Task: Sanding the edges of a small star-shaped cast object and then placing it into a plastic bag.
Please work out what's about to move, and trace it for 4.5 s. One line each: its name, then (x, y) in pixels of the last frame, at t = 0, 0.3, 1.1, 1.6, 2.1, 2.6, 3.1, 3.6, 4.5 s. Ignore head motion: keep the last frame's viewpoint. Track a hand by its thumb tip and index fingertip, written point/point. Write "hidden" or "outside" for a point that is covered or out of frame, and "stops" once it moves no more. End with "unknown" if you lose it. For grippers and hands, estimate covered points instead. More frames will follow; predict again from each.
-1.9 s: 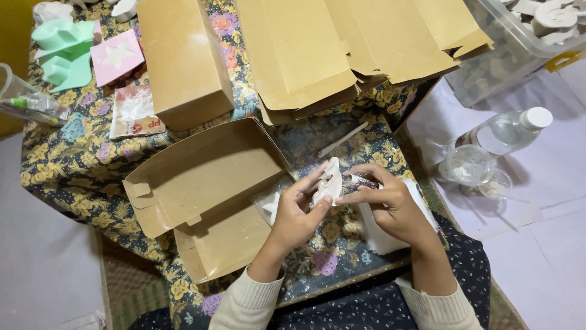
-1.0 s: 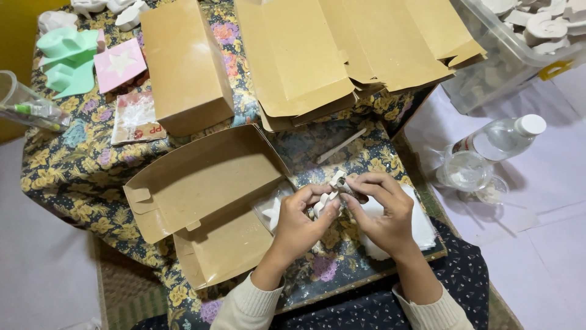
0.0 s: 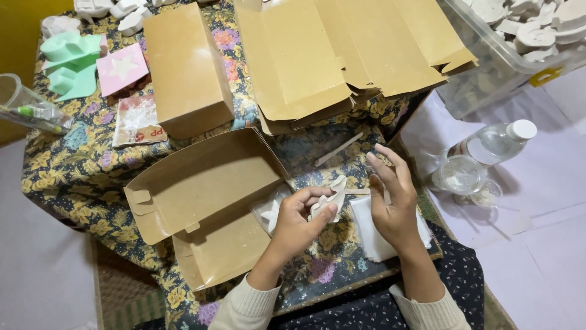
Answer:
folded dark sandpaper piece: (370, 177) (373, 177) (369, 180) (361, 189) (349, 187) (340, 194) (372, 174) (350, 190) (349, 187)
left hand: (333, 207)/(332, 192) (331, 204)/(329, 190) (332, 205)/(330, 189) (333, 204)/(333, 185) (327, 199)/(327, 168) (329, 203)/(328, 175) (327, 203)/(323, 179) (328, 203)/(329, 177) (326, 199)/(327, 184)
right hand: (375, 174)/(368, 153) (375, 187)/(339, 167) (368, 188)/(340, 202) (351, 195)/(358, 170) (344, 189)/(349, 179) (337, 197)/(339, 189) (363, 180)/(373, 165) (355, 193)/(354, 182) (355, 180)/(343, 174)

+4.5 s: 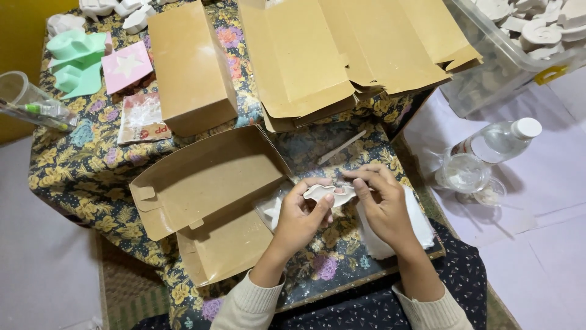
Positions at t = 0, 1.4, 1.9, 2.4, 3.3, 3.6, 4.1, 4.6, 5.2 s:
white plaster cast figure: (330, 193) (334, 203) (326, 199) (331, 198) (332, 193) (335, 194) (333, 194) (332, 207) (341, 211)
folded dark sandpaper piece: (353, 184) (347, 196) (358, 184) (350, 190) (356, 188) (367, 178) (365, 177) (350, 198) (355, 184)
left hand: (330, 196)/(330, 181) (329, 197)/(331, 171) (326, 194)/(324, 174) (337, 202)/(329, 173) (332, 198)/(334, 182) (335, 203)/(336, 185) (334, 199)/(335, 184) (341, 212)/(343, 203) (348, 214)/(349, 206)
right hand: (358, 177)/(346, 171) (353, 196)/(346, 189) (361, 186)/(357, 178) (355, 190)/(349, 182) (362, 187)/(359, 180) (370, 179)/(367, 174) (369, 177)/(365, 171) (359, 191)/(350, 191) (360, 185)/(356, 174)

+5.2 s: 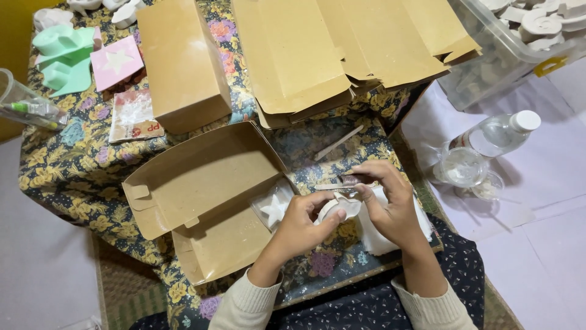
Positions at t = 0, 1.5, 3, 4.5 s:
white plaster cast figure: (339, 208) (334, 189) (324, 175) (330, 180)
folded dark sandpaper piece: (353, 181) (351, 186) (342, 195) (354, 195)
left hand: (346, 211)/(346, 203) (321, 185)/(325, 181) (317, 187)/(309, 177) (323, 191)/(315, 181)
right hand: (358, 182)/(353, 170) (344, 190)/(346, 188) (334, 199)/(340, 189) (345, 200)/(350, 191)

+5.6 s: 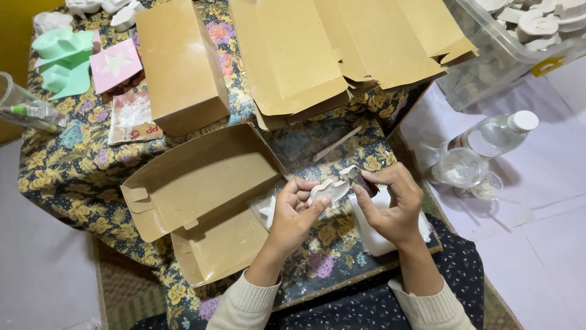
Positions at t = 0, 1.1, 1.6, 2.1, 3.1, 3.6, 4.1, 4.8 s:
white plaster cast figure: (331, 188) (324, 177) (330, 183) (332, 187) (340, 193) (341, 188) (340, 190) (320, 181)
folded dark sandpaper piece: (363, 183) (342, 184) stops
left hand: (326, 200)/(317, 187) (325, 196)/(324, 180) (329, 199)/(326, 183) (325, 194)/(320, 186) (350, 217)/(321, 166) (329, 196)/(323, 185) (320, 190)/(318, 185) (315, 188)/(325, 187)
right hand: (356, 185)/(365, 176) (329, 214)/(328, 167) (330, 196)/(336, 168) (342, 189)/(345, 167) (357, 183)/(356, 168) (359, 177)/(360, 165) (357, 184)/(362, 170) (352, 241)/(325, 204)

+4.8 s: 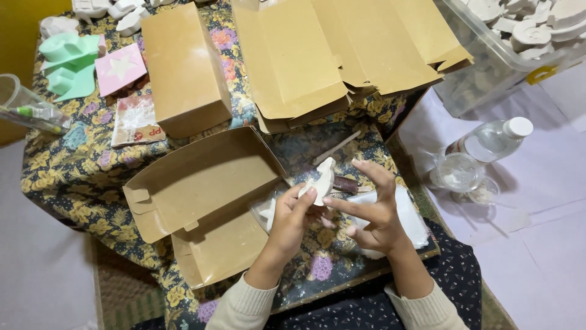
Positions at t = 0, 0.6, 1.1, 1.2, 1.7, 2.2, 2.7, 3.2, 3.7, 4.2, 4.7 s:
white plaster cast figure: (320, 182) (327, 189) (323, 188) (332, 190) (332, 189) (321, 183) (321, 182) (321, 189) (323, 192) (318, 195) (313, 189)
left hand: (315, 189)/(325, 188) (310, 191)/(326, 204) (328, 202)/(322, 181) (327, 206)/(321, 189) (329, 207)/(323, 195) (323, 196)/(323, 193) (320, 191)/(326, 192) (334, 196)/(331, 197) (336, 205)/(332, 198) (331, 197)/(323, 189) (333, 198)/(324, 191)
right hand: (352, 241)/(325, 204) (344, 243)/(323, 197) (366, 179)/(375, 168) (363, 202)/(359, 168) (349, 217)/(339, 180) (360, 195)/(354, 159) (357, 219)/(332, 197) (337, 200)/(341, 189) (339, 210)/(345, 196) (326, 231)/(325, 178) (347, 224)/(340, 180)

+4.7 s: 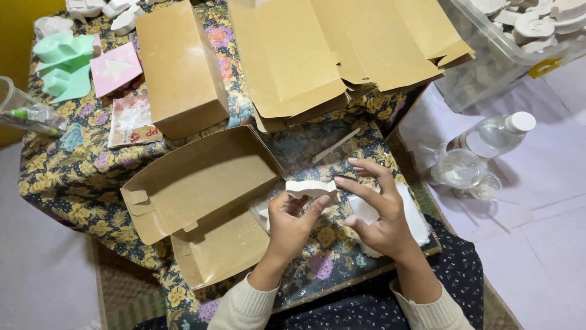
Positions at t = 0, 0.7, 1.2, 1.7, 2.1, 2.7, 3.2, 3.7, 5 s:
white plaster cast figure: (311, 189) (331, 210) (307, 198) (318, 198) (324, 199) (340, 200) (350, 197) (341, 197) (339, 196)
left hand: (331, 198)/(323, 191) (336, 207)/(333, 196) (326, 199)/(309, 199) (340, 208)/(322, 203) (337, 204)/(323, 202) (332, 200)/(332, 182) (327, 203)/(323, 197) (336, 205)/(339, 195) (311, 189)/(338, 199)
right hand: (346, 225)/(338, 180) (350, 226)/(323, 179) (342, 213)/(328, 163) (335, 192)/(332, 188) (356, 176)/(345, 180) (337, 219)/(335, 185) (360, 211)/(354, 178) (347, 205)/(344, 173) (337, 206)/(343, 188)

